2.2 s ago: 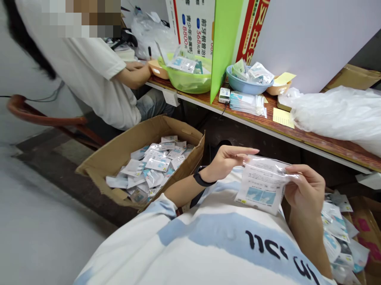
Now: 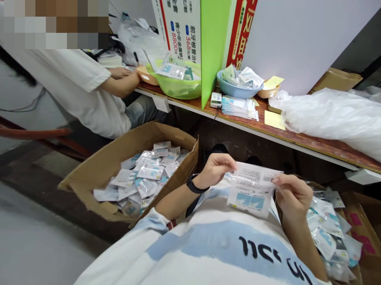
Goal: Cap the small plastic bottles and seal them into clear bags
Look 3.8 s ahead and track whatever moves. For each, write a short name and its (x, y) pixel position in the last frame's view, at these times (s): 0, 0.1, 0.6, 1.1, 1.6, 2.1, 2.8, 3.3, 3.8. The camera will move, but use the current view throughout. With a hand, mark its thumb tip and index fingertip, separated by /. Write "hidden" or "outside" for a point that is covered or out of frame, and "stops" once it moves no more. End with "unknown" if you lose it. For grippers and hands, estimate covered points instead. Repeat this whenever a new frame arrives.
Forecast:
clear bag with printed card: (252, 189) (252, 189) (254, 186) (257, 184) (262, 183) (260, 188) (255, 192) (249, 196) (253, 178)
left hand: (238, 169)/(234, 170) (238, 169)/(234, 170) (237, 163)/(234, 172) (248, 159)/(247, 158) (250, 173)/(254, 171) (247, 180)/(255, 178) (245, 181)/(234, 183) (237, 184)/(231, 187) (228, 159)/(232, 161)
right hand: (277, 183)/(274, 183) (277, 182)/(273, 182) (281, 181)/(275, 180) (280, 180)/(277, 171) (288, 177)/(293, 155) (280, 185)/(279, 163) (277, 184)/(275, 168) (262, 179)/(255, 176) (267, 168)/(260, 163)

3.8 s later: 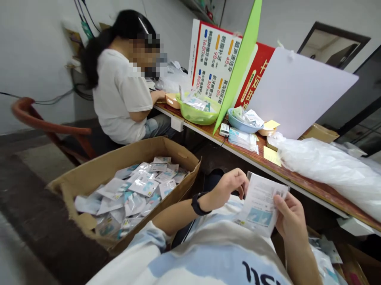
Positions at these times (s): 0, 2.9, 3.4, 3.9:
clear bag with printed card: (263, 204) (197, 78) (195, 84) (193, 89)
left hand: (249, 182)/(246, 185) (202, 87)/(198, 82) unknown

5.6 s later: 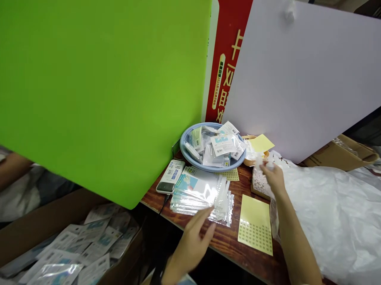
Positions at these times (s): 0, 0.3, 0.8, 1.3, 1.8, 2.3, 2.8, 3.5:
pair of small plastic bottles: (264, 164) (241, 174) (256, 165) (260, 154) (261, 157) (269, 161) (272, 163) (273, 164)
left hand: (214, 222)/(216, 206) (250, 172)/(250, 164) (270, 174)/(264, 164) (275, 163)/(270, 153) (264, 162)/(270, 150) (266, 166)/(274, 154) (271, 169)/(282, 160) (278, 173)/(278, 174)
right hand: (258, 163)/(260, 164) (237, 181)/(240, 165) (257, 176)/(258, 171) unknown

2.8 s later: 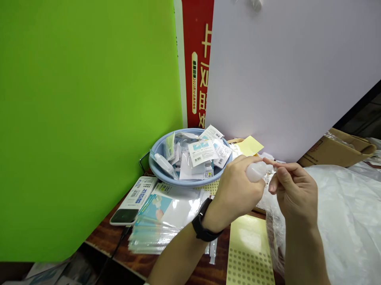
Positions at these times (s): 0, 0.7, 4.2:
left hand: (257, 180)/(271, 164) (267, 185)/(267, 187) (248, 169)/(254, 157)
right hand: (279, 165)/(276, 168) (278, 170)/(271, 172) (268, 159)/(267, 161)

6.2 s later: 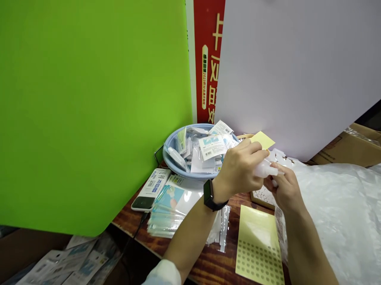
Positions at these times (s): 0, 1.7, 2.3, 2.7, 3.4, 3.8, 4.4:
pair of small plastic bottles: (264, 169) outside hidden hidden hidden hidden hidden
left hand: (260, 166)/(266, 163) outside unknown

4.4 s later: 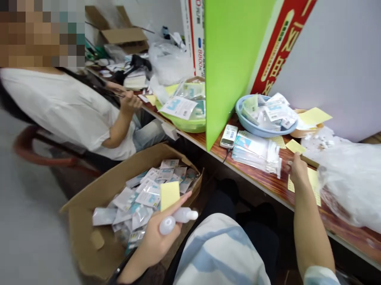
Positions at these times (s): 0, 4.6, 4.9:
pair of small plastic bottles: (176, 220) hidden (292, 171)
square yellow sticker slip: (170, 195) hidden (284, 153)

